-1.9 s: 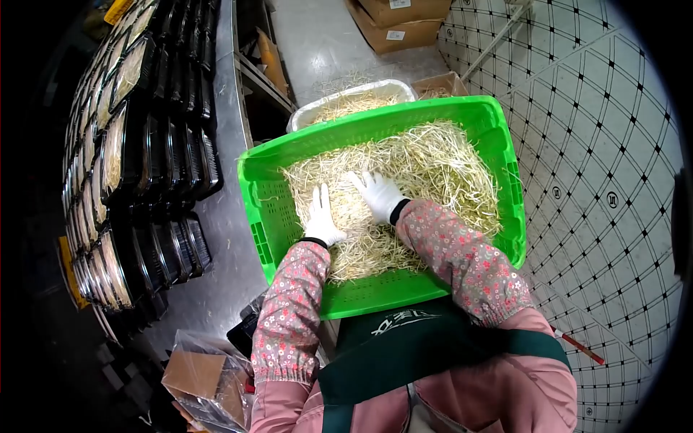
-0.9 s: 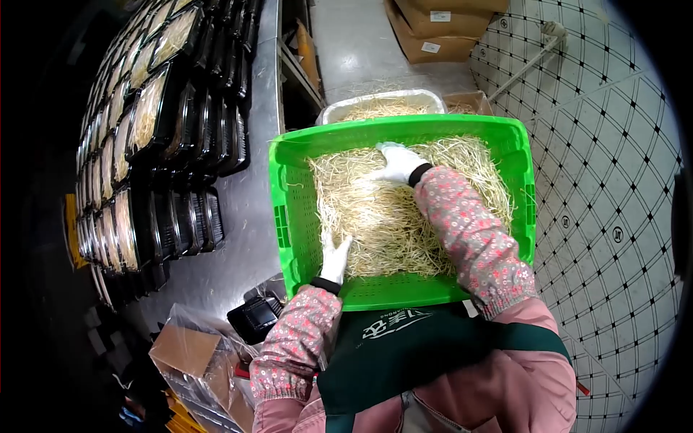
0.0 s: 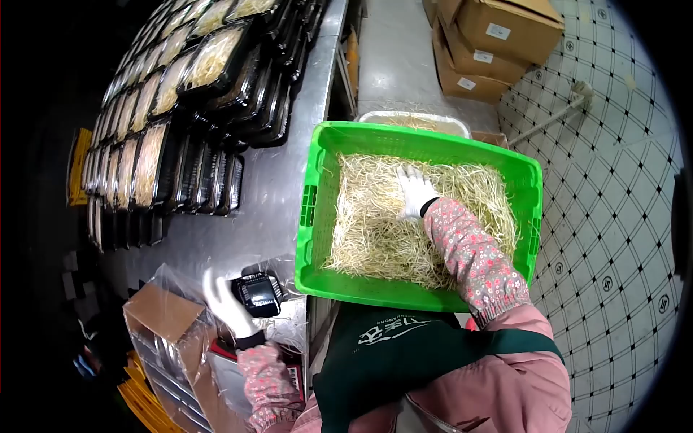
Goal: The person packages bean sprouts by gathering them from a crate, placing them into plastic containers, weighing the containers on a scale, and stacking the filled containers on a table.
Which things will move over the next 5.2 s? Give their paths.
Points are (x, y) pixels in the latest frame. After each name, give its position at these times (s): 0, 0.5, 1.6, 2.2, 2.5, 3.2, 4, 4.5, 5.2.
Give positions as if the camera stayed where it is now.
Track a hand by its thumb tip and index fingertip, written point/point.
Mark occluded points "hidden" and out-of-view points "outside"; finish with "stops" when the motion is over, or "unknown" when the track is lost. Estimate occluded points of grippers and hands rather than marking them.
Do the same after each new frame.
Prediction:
black plastic tray: (257, 293) (253, 289) (234, 387) stops
bunch of bean sprouts: (388, 197) (378, 224) (225, 408) (226, 402) (226, 402) (225, 414) (229, 407) (227, 395) (224, 411)
left hand: (220, 280)/(209, 271) (236, 305)/(236, 306) (231, 413)/(213, 416) (232, 403)/(218, 400) (234, 403)/(219, 401) outside (235, 407)/(211, 407) (235, 401)/(214, 397) (243, 412)/(214, 414)
right hand: (399, 211)/(402, 170) (398, 243)/(389, 205) (236, 404)/(222, 404) (226, 382)/(220, 378) (211, 387)/(212, 382) (198, 347)/(196, 343) (240, 407)/(208, 403) (216, 383)/(217, 378) (223, 412)/(205, 402)

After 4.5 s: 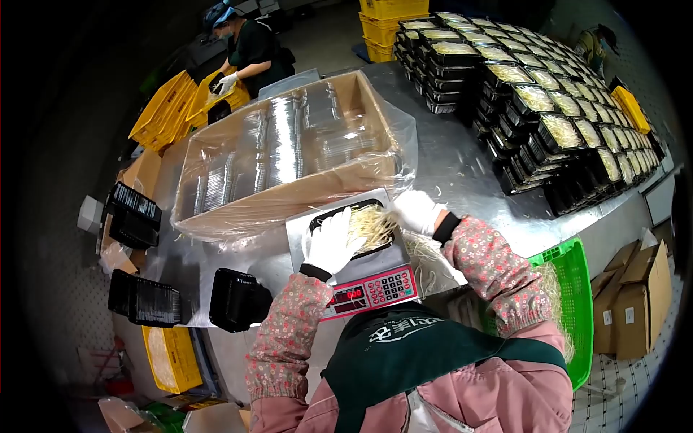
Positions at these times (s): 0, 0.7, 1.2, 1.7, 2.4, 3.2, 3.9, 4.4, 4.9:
black plastic tray: (352, 231) (352, 231) (352, 231) (352, 231) (309, 255) (349, 223) stops
bunch of bean sprouts: (363, 228) (350, 230) (350, 228) (349, 230) (315, 250) (356, 220) (358, 223) (356, 219) (352, 222)
left hand: (361, 241)/(346, 210) (352, 256)/(332, 215) (363, 242)/(349, 215) (365, 246)/(341, 217) (325, 268)/(297, 237) (370, 225)/(349, 202) (360, 220)/(351, 202) (365, 224)/(353, 199) (356, 225)/(341, 207)
right hand: (393, 216)/(397, 214) (360, 233)/(359, 202) (339, 231)/(350, 211) (341, 219)/(344, 219) (409, 204)/(418, 184) (376, 208)/(374, 202) (367, 207)/(369, 183) (349, 171)/(349, 161) (350, 139)/(349, 137)

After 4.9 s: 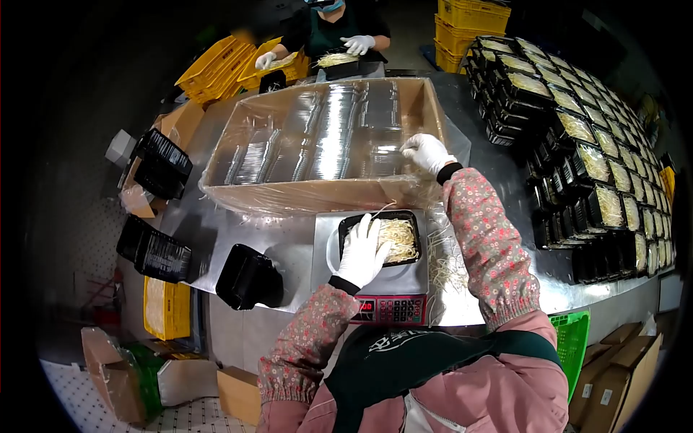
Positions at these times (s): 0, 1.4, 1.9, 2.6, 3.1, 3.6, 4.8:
clear plastic lid: (388, 160) (286, 220) (285, 241) (246, 259) (272, 238) (383, 236) (381, 239)
left hand: (387, 245)/(377, 222) (260, 235)/(265, 222) (270, 245)/(274, 234) (215, 271)/(217, 256) (242, 261)/(225, 240) (349, 220)/(345, 214) (349, 260)/(360, 272)
right hand: (404, 153)/(404, 150) (399, 219)/(399, 197) (343, 242)/(339, 234) (326, 239)/(328, 239) (323, 219)/(315, 208) (414, 219)/(420, 212) (404, 232)/(418, 228)

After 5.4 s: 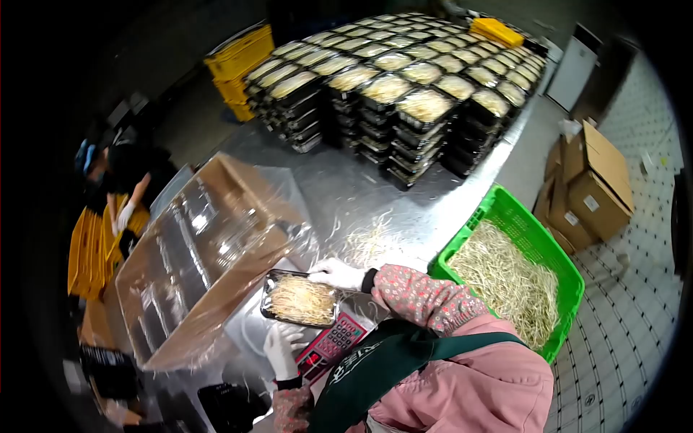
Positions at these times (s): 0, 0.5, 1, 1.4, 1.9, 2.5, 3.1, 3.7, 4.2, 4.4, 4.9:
black plastic tray: (299, 299) (439, 186) stops
black plastic tray: (230, 407) (230, 407) (230, 407) (230, 407) (230, 407) (221, 408) (223, 294) (374, 240) stops
clear plastic lid: (299, 297) (440, 184) stops
bunch of bean sprouts: (300, 299) (440, 185) stops
left hand: (274, 326)/(286, 327) (269, 294)/(247, 289) (443, 296)/(449, 262) (481, 281)/(477, 270) (468, 362)/(461, 353) (232, 409)/(228, 407) (238, 332)/(229, 320) (467, 264)/(464, 250) (503, 281)/(494, 288) (513, 281)/(495, 284) (541, 286)/(534, 296)
right hand: (310, 281)/(308, 277) (449, 194)/(452, 194) (432, 159)/(443, 140) (394, 185)/(384, 166) (354, 256)/(336, 249) (357, 332)/(344, 325) (360, 371)/(351, 366) (557, 291)/(564, 289) (528, 288)/(535, 280) (540, 278)/(547, 285) (549, 281)/(560, 265)

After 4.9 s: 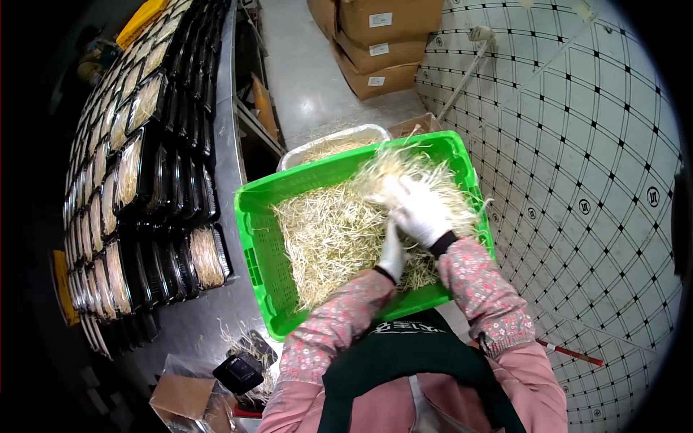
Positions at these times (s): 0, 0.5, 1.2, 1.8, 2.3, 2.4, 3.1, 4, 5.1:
bunch of bean sprouts: (398, 182) (403, 225) (413, 233) (402, 237) (382, 231) (361, 261) (380, 217) (352, 243) (335, 247)
left hand: (394, 218)/(403, 220) (373, 256)/(379, 209) (398, 252)/(394, 215) (342, 269)/(334, 259) (337, 289)/(341, 267) (332, 301)/(347, 280) (328, 260)/(319, 245) (340, 252)/(321, 249) (334, 262)/(330, 250)
right hand: (393, 214)/(389, 181) (415, 201)/(426, 173) (433, 244)/(416, 212) (414, 252)/(409, 226) (383, 265)/(374, 232) (385, 278)/(368, 263) (384, 232)/(383, 204) (356, 260)/(365, 230) (340, 273)/(349, 257)

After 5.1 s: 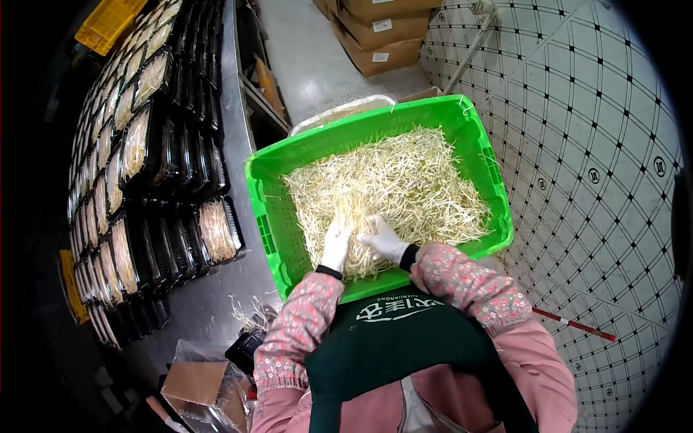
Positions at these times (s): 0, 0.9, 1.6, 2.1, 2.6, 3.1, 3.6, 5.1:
bunch of bean sprouts: (351, 211) (343, 210) (359, 237) (381, 197) (370, 209) (374, 191) (384, 186) (354, 204)
left hand: (350, 226)/(345, 216) (324, 220)/(297, 202) (354, 260)/(336, 217) (332, 257)/(323, 238) (361, 264)/(360, 218) (363, 207)/(364, 161) (343, 231)/(351, 211) (235, 371)/(232, 384)
right hand: (357, 237)/(365, 222) (361, 173)/(366, 150) (385, 239)/(357, 211) (406, 205)/(390, 179) (394, 207)/(398, 154) (393, 198)/(382, 164) (416, 163)/(420, 156) (370, 214)/(362, 177)

